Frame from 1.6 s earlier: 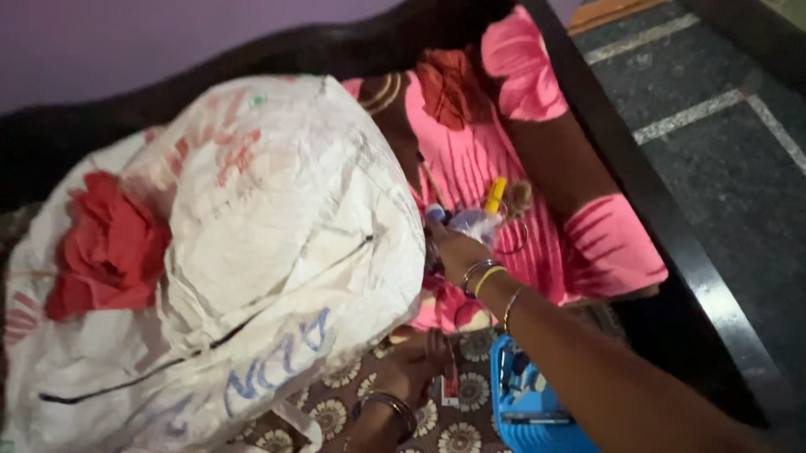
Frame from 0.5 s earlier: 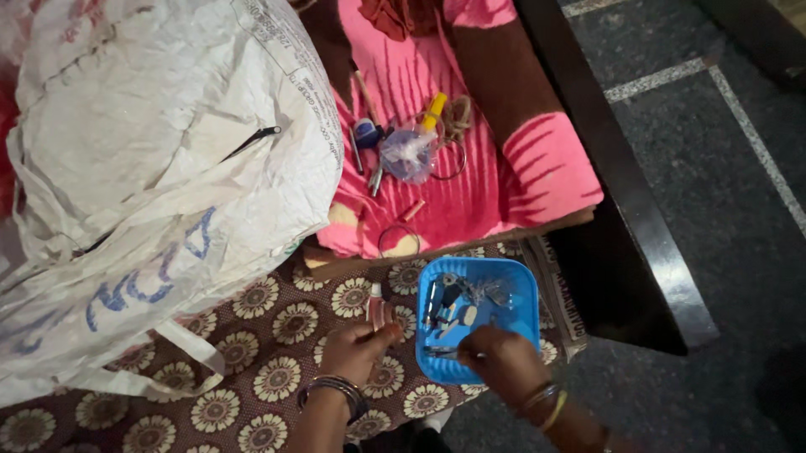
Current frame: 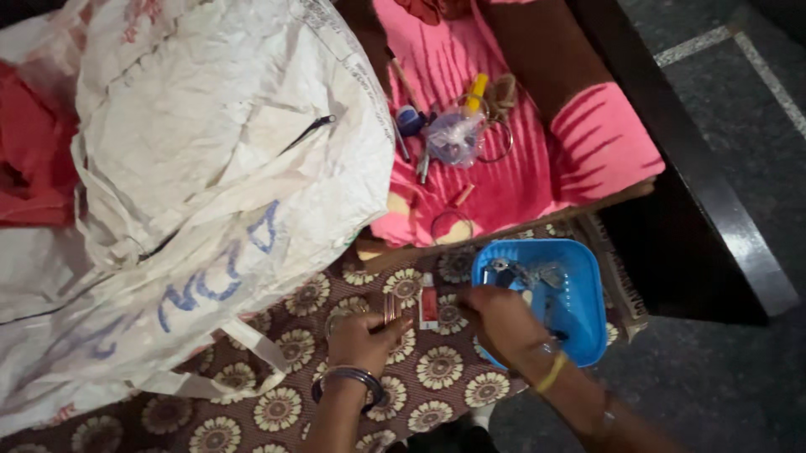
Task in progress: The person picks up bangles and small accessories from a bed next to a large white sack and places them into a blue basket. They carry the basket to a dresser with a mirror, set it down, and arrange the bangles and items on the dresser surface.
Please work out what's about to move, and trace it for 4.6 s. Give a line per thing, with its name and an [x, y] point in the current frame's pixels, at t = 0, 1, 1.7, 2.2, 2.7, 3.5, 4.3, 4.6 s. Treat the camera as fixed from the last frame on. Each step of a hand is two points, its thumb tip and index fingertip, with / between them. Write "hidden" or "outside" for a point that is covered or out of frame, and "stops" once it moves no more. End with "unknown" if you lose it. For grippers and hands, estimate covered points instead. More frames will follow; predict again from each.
bunch of gold bangles: [343, 322] [405, 299] [359, 184] [340, 193] [430, 286] [348, 207] [346, 189] [386, 214]
bunch of reddish bangles: [392, 308] [454, 296] [424, 185] [390, 182] [442, 246] [389, 187] [389, 172] [437, 196]
small red and white packet: [428, 306] [553, 336] [546, 343] [546, 343] [546, 343] [546, 343] hidden hidden
thin dark bangle: [452, 226] [452, 226] hidden hidden [468, 226] hidden hidden hidden
slim silver metal tool: [423, 165] [423, 165] [423, 165] [423, 165] [423, 165] [423, 165] [462, 209] [513, 226]
left hand: [409, 322]/[398, 335] [471, 314]/[453, 317] [438, 203]/[435, 229] [407, 195]/[403, 218] [414, 227]/[425, 242] [412, 203]/[415, 211] [411, 185]/[411, 197] [458, 209]/[452, 211]
right hand: [465, 309]/[456, 300] [563, 321]/[568, 319] [484, 204]/[483, 197] [451, 224]/[454, 220] [485, 263]/[490, 247] [431, 177]/[436, 176] [485, 238]/[486, 241] [538, 236]/[533, 230]

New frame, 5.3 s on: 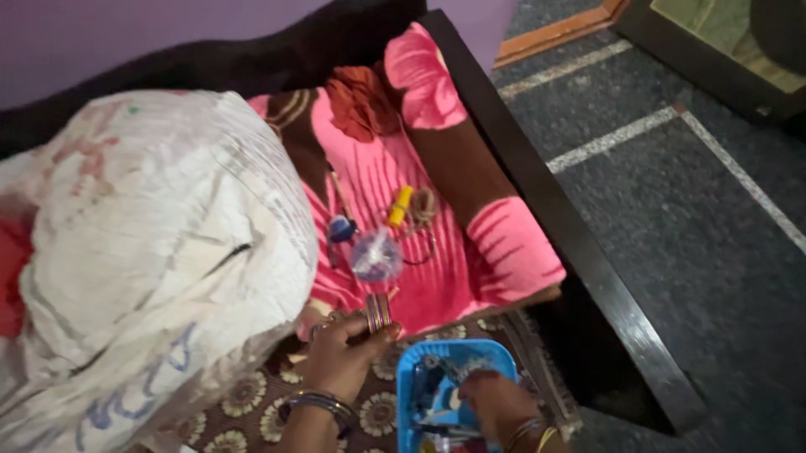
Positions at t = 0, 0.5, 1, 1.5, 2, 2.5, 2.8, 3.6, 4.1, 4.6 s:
bunch of gold bangles: [327, 327] [281, 266] [279, 249] [278, 247] [300, 271] [331, 346] [347, 356] [264, 313] [197, 244] [230, 228]
bunch of reddish bangles: [378, 312] [330, 257] [320, 242] [307, 236] [341, 257] [375, 326] [389, 341] [324, 303] [252, 235] [281, 221]
small blue jar: [341, 229] [341, 229] [341, 229] [371, 239] [408, 252] hidden hidden hidden hidden hidden
beige makeup pencil with black cap: [338, 190] [338, 190] [338, 190] [349, 191] [421, 198] [452, 429] [439, 430] hidden hidden hidden
thin dark grey pencil: [331, 250] [331, 250] [331, 250] [331, 250] [331, 250] [331, 250] [331, 250] [331, 250] [350, 240] [408, 220]
left hand: [393, 331]/[384, 328] [344, 278]/[346, 274] [328, 261]/[330, 264] [322, 249]/[324, 255] [356, 268]/[354, 261] [393, 343]/[388, 336] [405, 357]/[398, 357] [337, 334]/[332, 336] [267, 258]/[262, 272] [294, 242]/[294, 245]
right hand: [469, 400]/[458, 395] [383, 281]/[369, 249] [354, 261]/[352, 237] [350, 227]/[358, 221] [432, 240]/[407, 227] [467, 448]/[457, 427] [461, 447]/[458, 425] [427, 347]/[416, 337] [363, 250]/[357, 238] [402, 233]/[405, 224]

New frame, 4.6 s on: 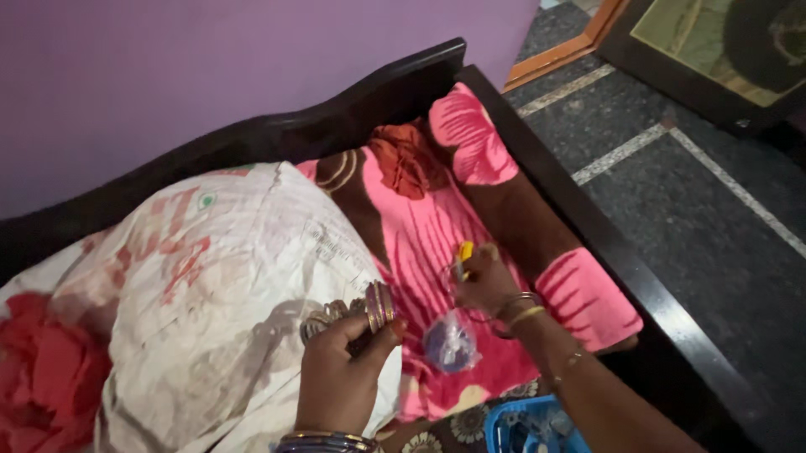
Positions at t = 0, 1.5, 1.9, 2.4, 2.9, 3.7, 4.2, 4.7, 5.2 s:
bunch of gold bangles: [330, 318] [480, 305] [462, 297] [419, 267] [440, 321] [476, 427] [463, 413] [421, 354] [413, 338]
bunch of reddish bangles: [379, 306] [458, 267] [441, 259] [402, 226] [428, 281] [458, 385] [450, 366] [398, 301] [392, 289]
thin pinkish bangle: hidden [506, 297] [492, 292] [442, 256] [466, 312] [503, 420] hidden hidden hidden
brown scrunchie: [485, 261] [485, 261] [485, 261] [480, 264] [535, 313] [557, 418] [553, 412] hidden hidden
small clear plastic pouch: [450, 344] [450, 344] [450, 344] [450, 344] [450, 344] [450, 344] [450, 344] [450, 344] [451, 323]
left hand: [400, 328]/[392, 328] [462, 261]/[478, 264] [439, 260]/[456, 257] [406, 235]/[415, 228] [431, 288]/[431, 283] [467, 398]/[461, 383] [454, 379]/[451, 358] [413, 318]/[415, 302] [409, 297]/[412, 298]
right hand: [455, 283]/[455, 274] [523, 317]/[528, 304] [504, 319]/[502, 294] [482, 270]/[483, 255] [542, 331]/[537, 303] [588, 433]/[562, 402] outside [480, 363]/[475, 343] [448, 350]/[442, 315]

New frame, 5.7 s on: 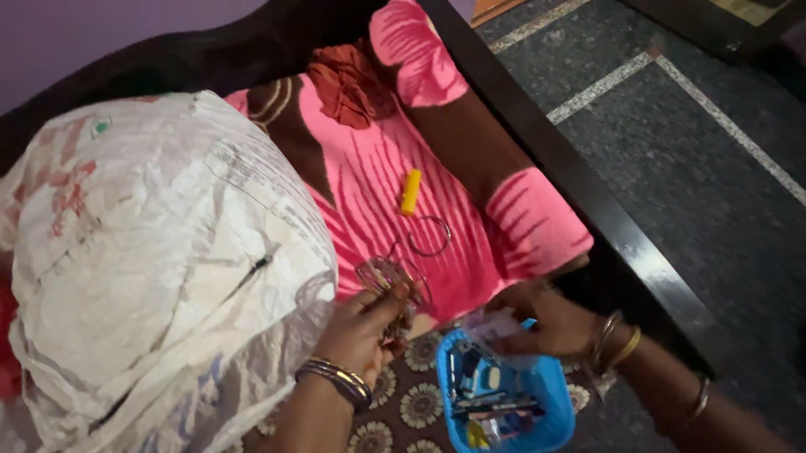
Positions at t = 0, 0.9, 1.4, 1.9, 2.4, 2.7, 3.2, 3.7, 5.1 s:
blue plastic basket: [506, 390] [506, 390] [506, 390] [506, 390] [506, 390] [506, 390] [506, 390] [506, 390] [497, 362]
bunch of gold bangles: [397, 321] [411, 359] [357, 294] [322, 226] [346, 191] [359, 207] [375, 280] [440, 434] outside
bunch of reddish bangles: [384, 277] [415, 347] [336, 246] [305, 186] [333, 157] [347, 170] [363, 239] [422, 387] [403, 415]
small clear plastic pouch: [491, 330] [502, 366] stops
yellow tube: [411, 191] [411, 191] [411, 191] [411, 191] [411, 191] [406, 179] [436, 202] [488, 396] [453, 386]
left hand: [402, 285]/[408, 296] [445, 353]/[443, 366] [367, 254]/[372, 269] [326, 194]/[328, 204] [353, 164]/[356, 181] [367, 181]/[365, 195] [379, 248]/[385, 252] [435, 393]/[439, 399] [428, 424]/[432, 432]
right hand: [500, 351]/[487, 315] [494, 323]/[484, 308] [403, 298]/[393, 288] [385, 266]/[383, 262] [447, 192]/[439, 190] [397, 200]/[423, 212] [427, 203]/[433, 215] [464, 378]/[479, 363] [546, 369]/[539, 362]

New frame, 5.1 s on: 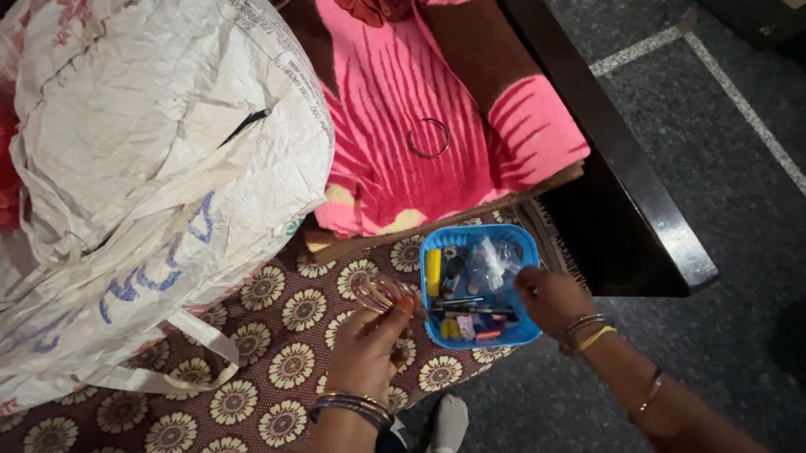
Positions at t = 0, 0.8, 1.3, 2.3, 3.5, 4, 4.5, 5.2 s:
blue plastic basket: [480, 286] [430, 301] outside hidden hidden hidden hidden hidden
bunch of gold bangles: [390, 330] [343, 368] outside hidden hidden hidden hidden hidden
bunch of reddish bangles: [382, 292] [418, 353] outside hidden hidden hidden hidden hidden
left hand: [405, 301]/[408, 313] [452, 400]/[417, 397] outside unknown
right hand: [526, 291]/[520, 285] [516, 306]/[521, 290] outside unknown

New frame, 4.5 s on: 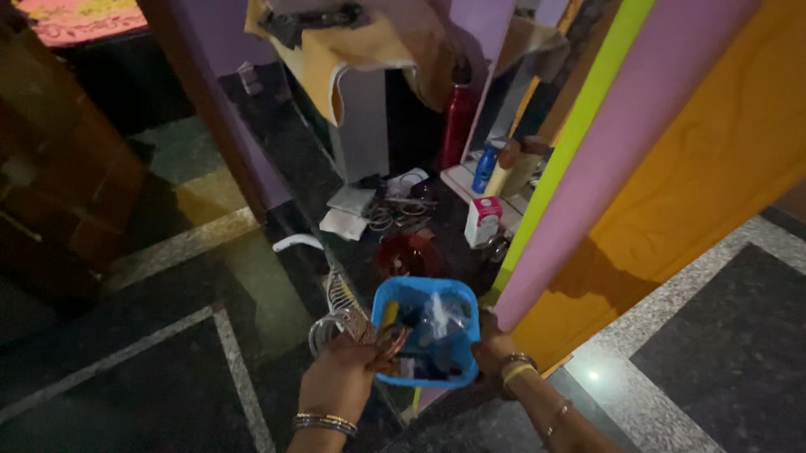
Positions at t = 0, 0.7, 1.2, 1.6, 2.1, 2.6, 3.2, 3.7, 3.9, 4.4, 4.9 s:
blue plastic basket: [426, 332] [422, 294] stops
bunch of gold bangles: [335, 333] [338, 312] [344, 315] [350, 318] [329, 278] [317, 267] [325, 299] [354, 253] [354, 246] [346, 277] [338, 258]
bunch of reddish bangles: [390, 344] [388, 320] [408, 322] [445, 288] [430, 231] [379, 223] [409, 228] [388, 198] [361, 221] [363, 215] [345, 202]
left hand: [386, 363]/[380, 357] [386, 336]/[377, 330] [401, 345]/[391, 334] [377, 335]/[356, 299] [335, 277]/[339, 277] [328, 294]/[322, 270] [328, 305]/[293, 278] [346, 242]/[353, 240] [342, 217]/[354, 226] [356, 268]/[332, 246] [337, 252]/[340, 235]
right hand: [469, 339]/[475, 310] [436, 313]/[433, 268] [414, 350]/[395, 313] [439, 290]/[436, 269] [434, 243]/[439, 222] [391, 231]/[385, 222] [410, 235]/[407, 228] [398, 208]/[394, 197] [384, 226]/[368, 217] [376, 222]/[370, 210] [362, 210]/[355, 197]

